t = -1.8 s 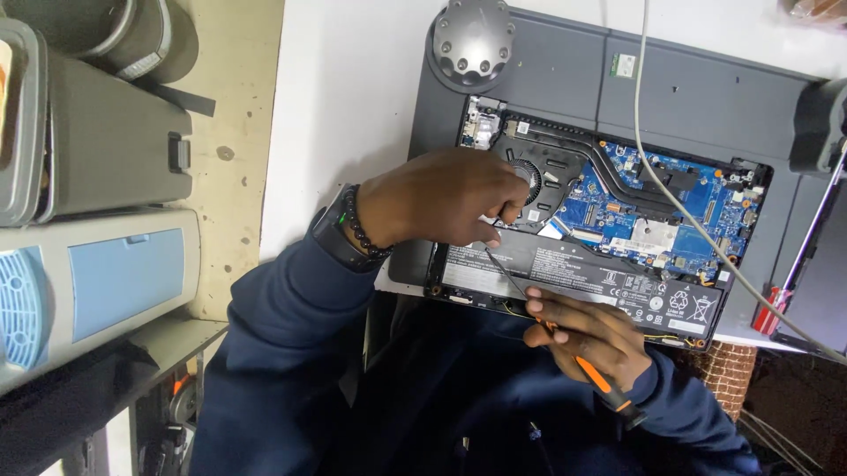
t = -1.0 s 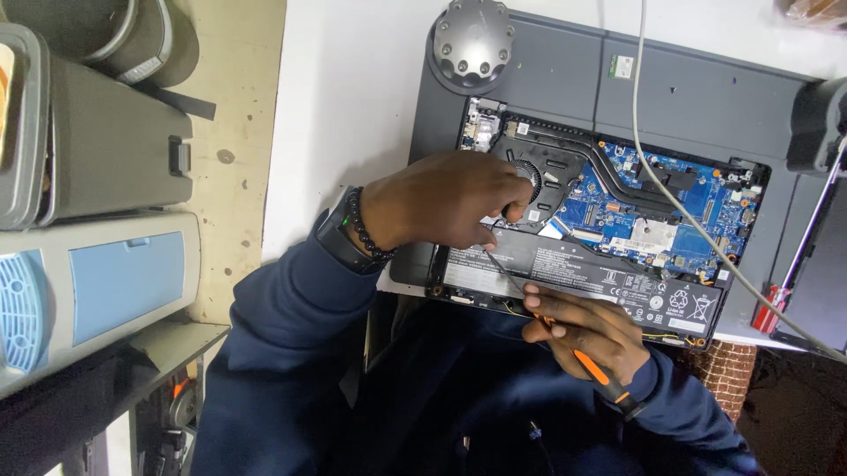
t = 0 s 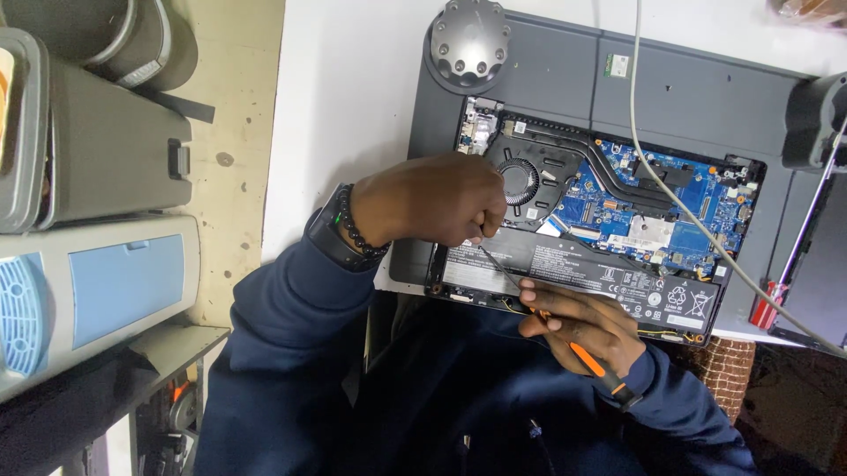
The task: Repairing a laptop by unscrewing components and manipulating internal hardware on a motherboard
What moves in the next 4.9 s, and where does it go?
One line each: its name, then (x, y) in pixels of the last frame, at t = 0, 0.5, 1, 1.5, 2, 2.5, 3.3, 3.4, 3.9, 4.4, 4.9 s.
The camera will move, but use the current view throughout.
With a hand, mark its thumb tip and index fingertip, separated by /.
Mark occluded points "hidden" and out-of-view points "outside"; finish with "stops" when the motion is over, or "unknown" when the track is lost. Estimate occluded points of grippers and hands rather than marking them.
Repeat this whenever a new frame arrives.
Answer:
orange and black screwdriver: (564, 337) (563, 336) (562, 338) (605, 337) (636, 355) (647, 399) (611, 377) (615, 382) (608, 383) (610, 384) (604, 381)
left hand: (483, 238)/(488, 234) (479, 240)/(486, 231) (480, 239)/(487, 231) (486, 250)/(515, 241) (514, 246)/(509, 241) (543, 240)/(548, 219) (475, 334)/(483, 320) (481, 330)/(486, 316) (488, 317)/(488, 309) stops
right hand: (533, 316)/(541, 326) (532, 320)/(540, 327) (533, 324)/(545, 335) (562, 336)/(600, 334) (586, 353)/(623, 347) (607, 408)/(632, 383) (565, 367)/(589, 371) (565, 367)/(591, 375) (562, 365)/(587, 377) (550, 364)/(582, 379) (551, 367)/(575, 379)

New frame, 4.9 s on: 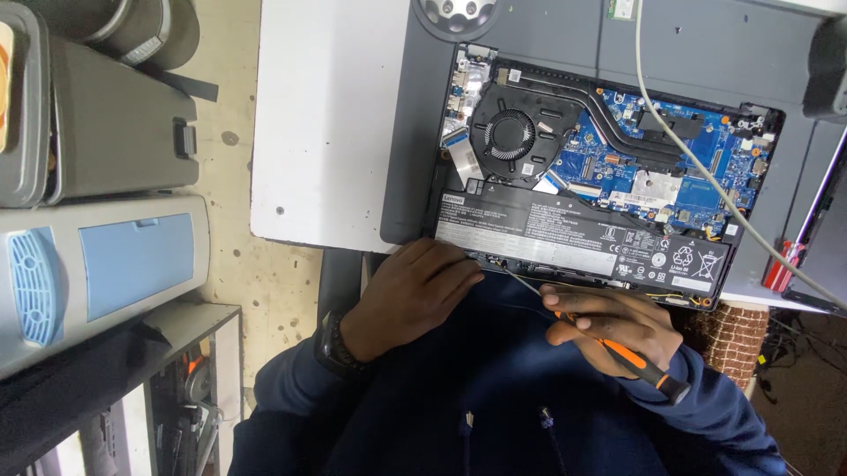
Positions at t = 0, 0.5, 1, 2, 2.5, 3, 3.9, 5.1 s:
orange and black screwdriver: (593, 335) (590, 338) (591, 338) (594, 341) (592, 339) (595, 343) (638, 347) (623, 340)
left hand: (480, 276)/(481, 266) (479, 276)/(481, 266) (478, 276)/(480, 266) (481, 276)/(481, 268) (480, 278)/(481, 267) (480, 277)/(481, 267) (510, 258)/(517, 241) (513, 277)/(513, 265)
right hand: (539, 322)/(563, 332) (535, 316)/(561, 339) (538, 311)/(558, 332) (532, 327)/(559, 341) (533, 330)/(567, 335) (537, 339)/(577, 334) (590, 329)/(605, 331) (563, 335)/(594, 341)

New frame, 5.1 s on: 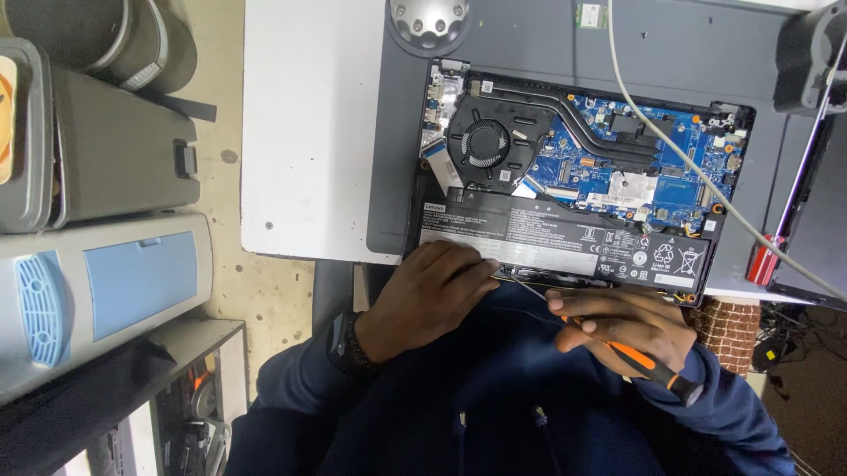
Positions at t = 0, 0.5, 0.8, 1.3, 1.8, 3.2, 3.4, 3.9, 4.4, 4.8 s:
orange and black screwdriver: (602, 337) (598, 334) (599, 334) (600, 332) (600, 332) (661, 343) (678, 350) (636, 340) (623, 310) (628, 324)
left hand: (496, 280)/(496, 268) (500, 281)/(497, 268) (499, 280)/(497, 268) (503, 281)/(501, 267) (502, 280)/(500, 267) (513, 272)/(504, 266) (512, 266)/(503, 256) (484, 285)/(480, 279) (472, 273)/(468, 263) (471, 272)/(471, 267)
right hand: (545, 335)/(574, 339) (540, 324)/(572, 333) (541, 330)/(571, 334) (543, 331)/(571, 337) (543, 331)/(571, 335) (621, 363)/(654, 334) (698, 371)/(664, 341) (588, 354)/(622, 326) (679, 314)/(623, 308) (696, 325)/(622, 322)

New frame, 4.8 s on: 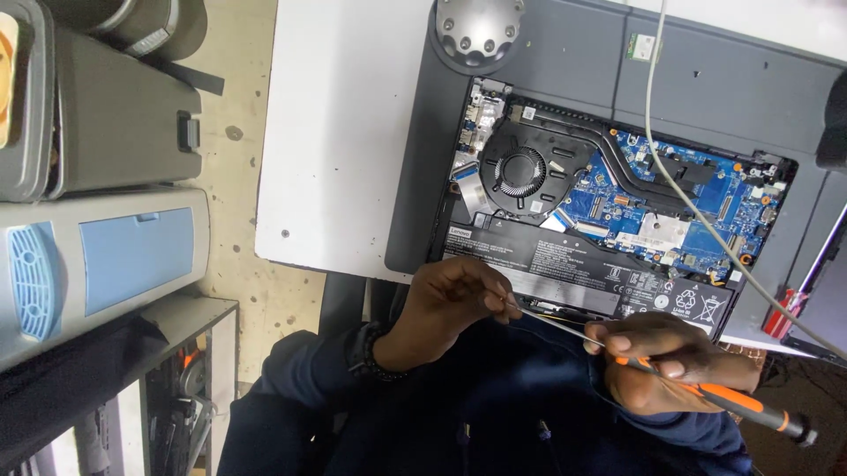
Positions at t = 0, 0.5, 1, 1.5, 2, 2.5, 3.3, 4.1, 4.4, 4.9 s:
orange and black screwdriver: (664, 374) (666, 360) (709, 290) (588, 225) (560, 188) (568, 198) (578, 211) (549, 202) (561, 219) (564, 236)
left hand: (503, 303)/(503, 297) (511, 299)/(506, 296) (528, 261)/(531, 260) (503, 215)/(516, 212) (490, 209)/(503, 201) (472, 203)/(502, 211) (480, 206)/(508, 208) (604, 227)/(610, 192) (554, 233)/(582, 203) (569, 245)/(538, 215)
right hand: (738, 384)/(660, 372) (743, 377)/(673, 351) (643, 293)/(712, 274) (540, 239)/(550, 231) (518, 217)/(539, 194) (525, 221)/(540, 204) (542, 232)/(542, 222) (524, 232)/(546, 197) (780, 334)/(737, 290) unknown

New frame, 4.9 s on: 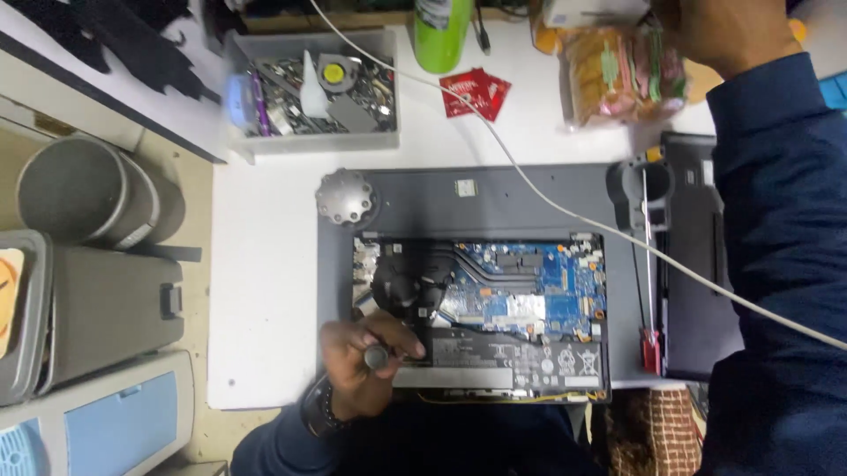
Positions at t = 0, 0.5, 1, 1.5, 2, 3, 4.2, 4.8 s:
orange and black screwdriver: (384, 353) (378, 350) (401, 328) (403, 341) (390, 341) (400, 346) stops
left hand: (386, 359)/(365, 342) (372, 364)/(393, 347) (382, 331)/(413, 331) (392, 278)/(409, 318) (394, 339)/(402, 327) (392, 341)/(398, 348) (407, 327)/(423, 333) (409, 331)/(403, 333)

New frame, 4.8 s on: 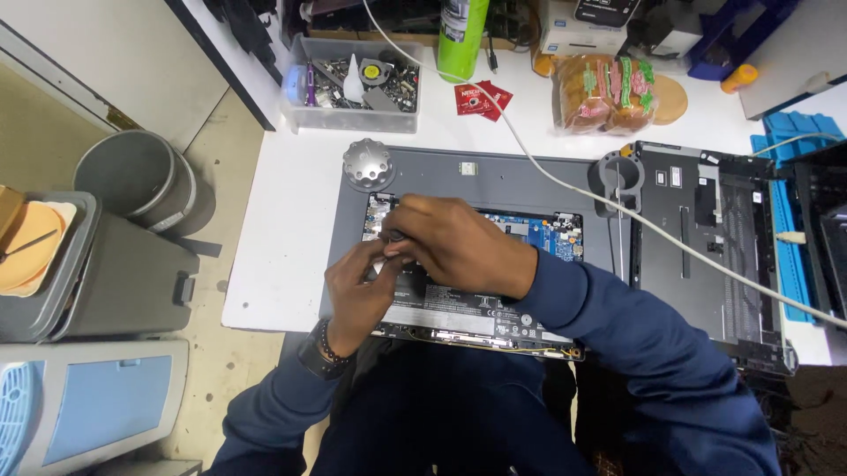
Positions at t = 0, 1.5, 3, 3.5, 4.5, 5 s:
orange and black screwdriver: (396, 247) (403, 244) (469, 313) (574, 325) (553, 312) (550, 314)
left hand: (404, 251)/(398, 247) (403, 267)/(404, 262) (408, 272)/(407, 269) (416, 272)/(407, 266) (415, 275)/(411, 264) (416, 278)/(413, 261)
right hand: (388, 250)/(389, 235) (401, 252)/(389, 226) (454, 311)/(446, 297) (544, 330)/(567, 312) (527, 319)/(547, 303) (523, 320)/(542, 306)

